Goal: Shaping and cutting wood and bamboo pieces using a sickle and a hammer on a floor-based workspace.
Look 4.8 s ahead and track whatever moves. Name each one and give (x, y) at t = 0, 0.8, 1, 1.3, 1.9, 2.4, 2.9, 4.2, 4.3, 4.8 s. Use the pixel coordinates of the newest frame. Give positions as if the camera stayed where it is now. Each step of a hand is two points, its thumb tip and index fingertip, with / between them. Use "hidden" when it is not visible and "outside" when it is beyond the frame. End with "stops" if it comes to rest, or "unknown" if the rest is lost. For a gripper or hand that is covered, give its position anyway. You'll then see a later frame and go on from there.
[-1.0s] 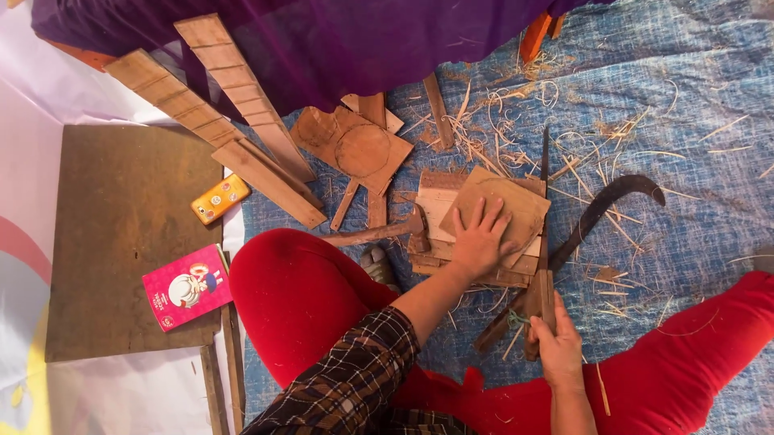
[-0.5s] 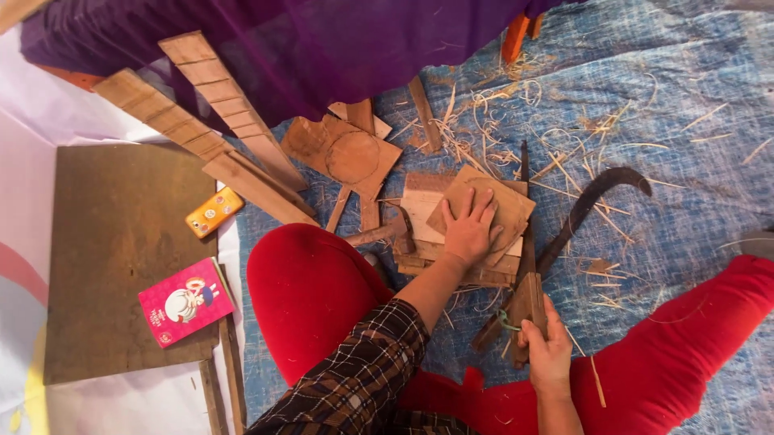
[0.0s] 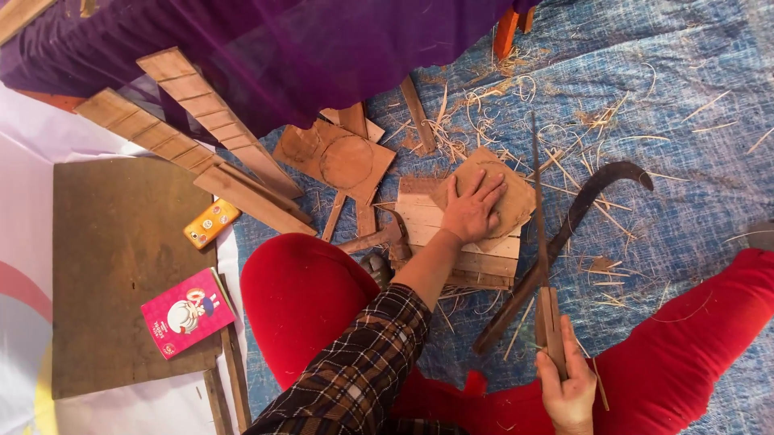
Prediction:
hand saw with wooden handle: (543, 256) (540, 275) (534, 250) (531, 256) (536, 271) (540, 285) (537, 305) (530, 279) (526, 276) (531, 268)
square wood piece with drawn circle: (486, 196) (487, 195) (488, 197) (486, 195) (486, 189) (488, 199) (488, 210) (471, 200) (467, 199) (478, 201)
left hand: (496, 215)/(503, 185) (512, 211)/(509, 181) (509, 213)/(509, 185) (502, 211)/(507, 183) (502, 206)/(508, 181) (474, 219)/(471, 198) (470, 226)/(451, 206) (466, 174)/(440, 167) (460, 175)/(434, 174) (465, 173)/(447, 164)
right hand: (541, 357)/(568, 320) (546, 381)/(565, 344) (533, 340)/(552, 308) (523, 352)/(547, 319) (521, 391)/(564, 333) (531, 373)/(561, 343) (540, 381)/(563, 358) (539, 371)/(557, 342) (533, 371)/(555, 341) (538, 357)/(559, 327)

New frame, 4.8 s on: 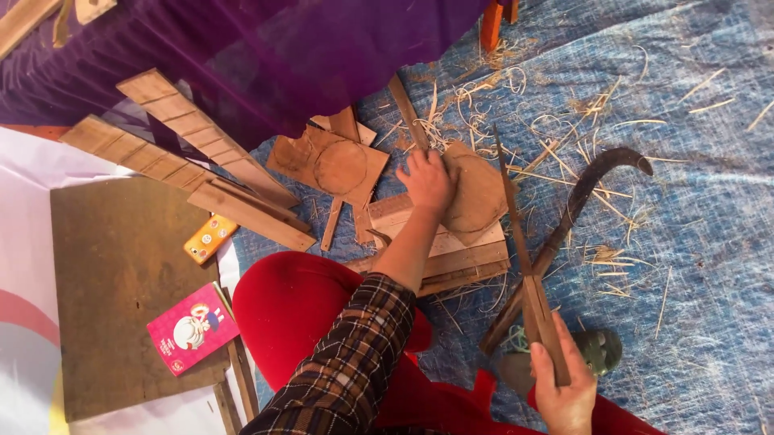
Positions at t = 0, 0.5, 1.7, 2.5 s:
hand saw with wooden handle: (525, 260) (524, 257) (539, 286) (519, 241)
left hand: (455, 166)/(435, 158) (483, 186)/(471, 158) stops
right hand: (536, 351)/(557, 318) (547, 356)/(555, 320) (558, 403)/(575, 362) (528, 331)/(541, 294)

